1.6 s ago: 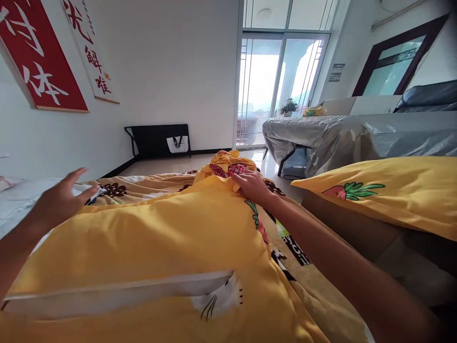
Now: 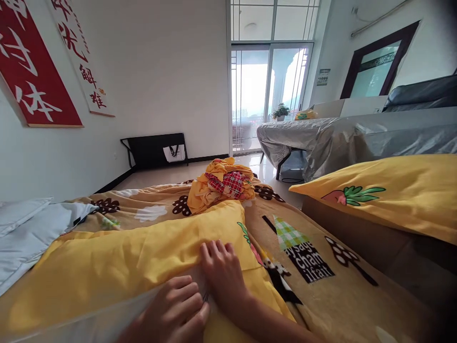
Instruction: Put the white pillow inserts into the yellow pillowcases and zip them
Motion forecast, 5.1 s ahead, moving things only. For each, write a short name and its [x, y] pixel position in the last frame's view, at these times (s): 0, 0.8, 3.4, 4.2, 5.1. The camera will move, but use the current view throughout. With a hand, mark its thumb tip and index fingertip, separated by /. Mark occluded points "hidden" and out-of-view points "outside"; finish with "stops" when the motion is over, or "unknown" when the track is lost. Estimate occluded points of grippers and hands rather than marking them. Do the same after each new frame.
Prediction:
yellow pillowcase with carrot print: [150, 276] [137, 271] [166, 278] [156, 259] [154, 258]
white pillow insert: [107, 322] [114, 314] [159, 284] [149, 278] [150, 288]
left hand: [206, 314]/[210, 314] [213, 290]/[227, 267] [142, 284]/[159, 260] [207, 231]/[210, 234] [213, 248]/[221, 242]
right hand: [209, 255]/[204, 255] [218, 252]/[208, 246] [222, 237]/[216, 238] [214, 238]/[212, 232] [221, 235]/[216, 236]

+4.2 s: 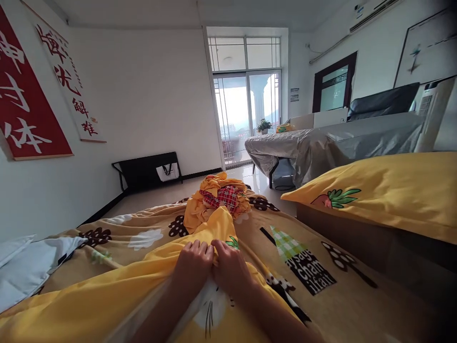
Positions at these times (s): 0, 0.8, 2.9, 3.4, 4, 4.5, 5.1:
yellow pillowcase with carrot print: [154, 291] [151, 290] [157, 296] [148, 309] [145, 303] stops
white pillow insert: [146, 314] [148, 325] hidden outside outside outside outside
left hand: [204, 252]/[208, 255] [212, 270]/[219, 262] unknown
right hand: [213, 258]/[210, 253] [219, 254]/[214, 256] [228, 256]/[216, 247] [228, 251]/[216, 249] [223, 252]/[215, 242] [229, 253]/[222, 250] [226, 251]/[219, 244]

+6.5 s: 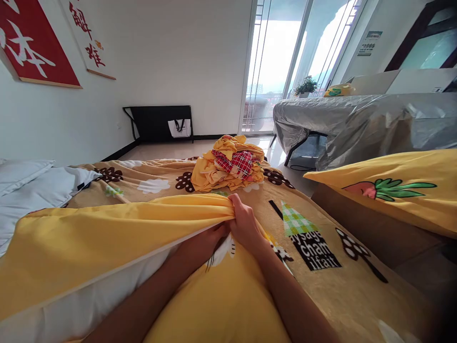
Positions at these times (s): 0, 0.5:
right hand: [232, 217]/[226, 207] [230, 220]/[228, 219]

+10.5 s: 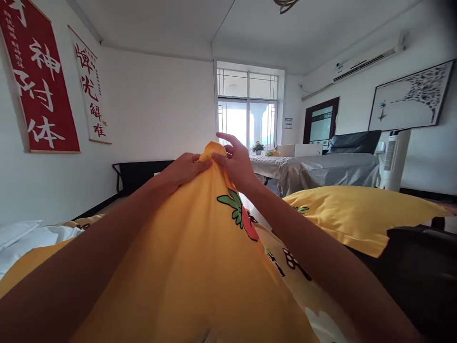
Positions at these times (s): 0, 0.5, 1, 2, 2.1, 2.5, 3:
yellow pillowcase with carrot print: [189, 262] [195, 275] [196, 277] [164, 269] [163, 269] [166, 271] [163, 278]
left hand: [215, 163]/[213, 167] [217, 157]/[215, 161] [239, 180]/[216, 181] [197, 171]/[184, 182] [202, 172]/[189, 182] [216, 180]/[201, 183] [213, 180]/[198, 190]
right hand: [213, 155]/[216, 136] [219, 183]/[219, 190] [225, 215]/[223, 213] [215, 247]/[212, 247] [215, 242]/[216, 243] [204, 220]/[206, 219] [200, 243]/[199, 234]

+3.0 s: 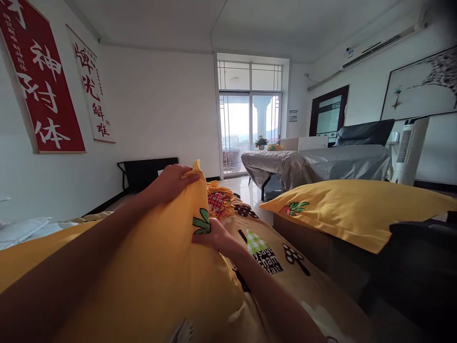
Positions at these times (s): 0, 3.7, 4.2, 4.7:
yellow pillowcase with carrot print: [150, 272] [105, 258] stops
right hand: [189, 238]/[190, 230] [203, 251]/[204, 256] [153, 300]/[147, 283] [176, 302]/[180, 296]

